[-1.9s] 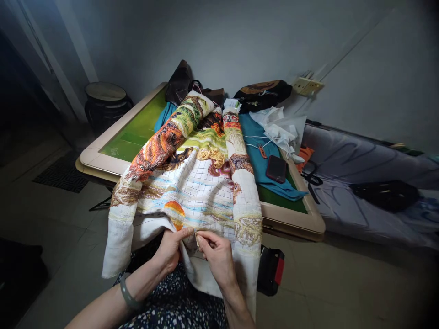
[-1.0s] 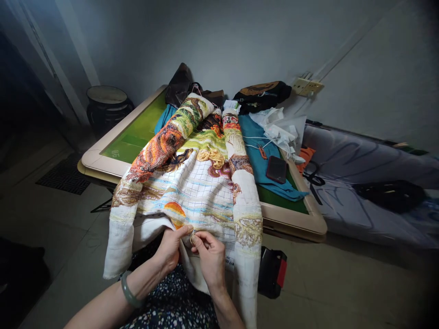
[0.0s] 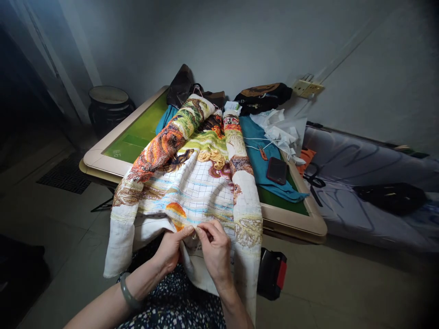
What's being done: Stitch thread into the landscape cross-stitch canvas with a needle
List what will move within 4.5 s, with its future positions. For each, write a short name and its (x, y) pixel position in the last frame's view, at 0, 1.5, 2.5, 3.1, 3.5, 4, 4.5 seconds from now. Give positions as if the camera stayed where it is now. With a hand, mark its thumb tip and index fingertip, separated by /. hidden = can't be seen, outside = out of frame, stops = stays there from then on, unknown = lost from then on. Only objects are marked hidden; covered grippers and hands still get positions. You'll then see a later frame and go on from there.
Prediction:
needle with pale yellow thread: (195, 228) (196, 234) (193, 234) (193, 233) (195, 228) (208, 221) (196, 234)
right hand: (199, 226)/(197, 229) (198, 236)/(194, 237) (193, 236)/(192, 239) (195, 233)/(195, 236) (199, 227)/(195, 228) (212, 221)/(210, 218) (198, 238)/(195, 237)

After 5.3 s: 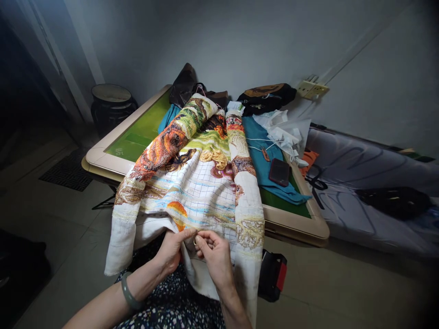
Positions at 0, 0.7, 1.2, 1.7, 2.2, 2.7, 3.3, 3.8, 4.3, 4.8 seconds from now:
needle with pale yellow thread: (196, 234) (195, 233) (196, 227) (208, 224) (197, 235) (197, 234) (196, 234) (195, 235) (194, 233) (195, 227)
right hand: (196, 235)/(195, 237) (196, 235)/(193, 238) (199, 228)/(195, 230) (208, 223)/(209, 223) (199, 237)/(197, 238) (198, 236)/(194, 236) (197, 236)/(193, 237) (194, 237)/(193, 238) (195, 235)/(193, 238) (200, 227)/(196, 230)

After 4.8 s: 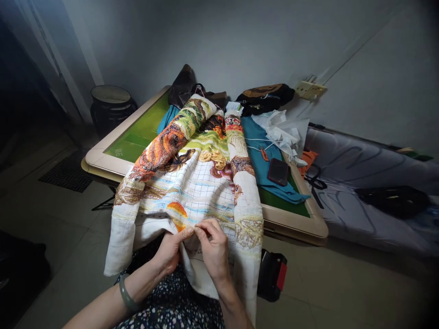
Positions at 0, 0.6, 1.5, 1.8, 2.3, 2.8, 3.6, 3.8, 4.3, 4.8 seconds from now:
needle with pale yellow thread: (195, 227) (201, 231) (195, 234) (195, 233) (194, 233) (194, 233) (196, 228) (195, 227) (202, 217) (208, 214)
left hand: (193, 228)/(192, 216) (195, 232)/(194, 217) (195, 231)/(194, 219) (193, 226)/(194, 221) (193, 226)/(192, 232) (193, 227)/(192, 230) (193, 228)/(196, 225) (195, 233)/(192, 217) stops
right hand: (200, 226)/(195, 230) (203, 230)/(200, 228) (196, 235)/(194, 241) (194, 233)/(194, 239) (196, 234)/(192, 240) (196, 235)/(192, 241) (197, 227)/(197, 227) (198, 228)/(194, 227) (202, 217)/(201, 216) (209, 212)/(209, 213)

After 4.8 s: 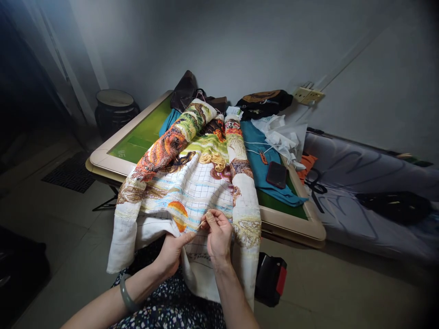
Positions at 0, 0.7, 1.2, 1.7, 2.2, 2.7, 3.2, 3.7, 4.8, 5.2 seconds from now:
needle with pale yellow thread: (206, 214) (205, 220) (208, 223) (195, 233) (192, 233) (192, 231) (193, 231) (193, 230) (205, 221) (193, 233)
left hand: (195, 232)/(192, 214) (198, 227)/(194, 213) (197, 229)/(194, 216) (191, 229)/(190, 219) (191, 229)/(190, 220) (191, 224)/(189, 217) (192, 226)/(189, 229) (191, 225)/(189, 230) (191, 228)/(190, 216) (191, 229)/(191, 218)
right hand: (207, 212)/(208, 213) (209, 216)/(208, 219) (213, 219)/(211, 222) (196, 234)/(194, 235) (193, 233)/(191, 236) (192, 232)/(191, 236) (194, 233)/(191, 239) (193, 232)/(191, 236) (206, 222)/(204, 220) (194, 235)/(191, 235)

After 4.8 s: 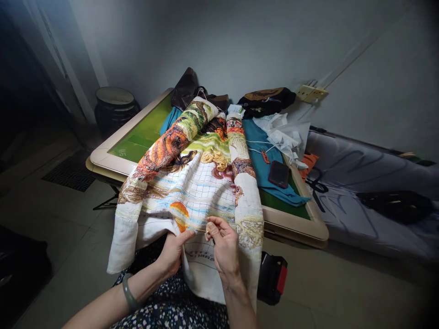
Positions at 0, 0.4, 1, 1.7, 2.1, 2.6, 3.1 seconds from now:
needle with pale yellow thread: (207, 221) (196, 234) (195, 232) (192, 232) (194, 229) (198, 225) (201, 230)
left hand: (194, 229)/(192, 216) (193, 230)/(193, 218) (194, 229)/(192, 219) (194, 225)/(192, 225) (194, 224)/(194, 225) (192, 227)/(191, 214) (193, 230)/(189, 213)
right hand: (209, 222)/(207, 220) (196, 236)/(193, 236) (194, 233)/(193, 234) (193, 234)/(191, 239) (195, 229)/(195, 231) (203, 222)/(200, 226) (204, 231)/(201, 227)

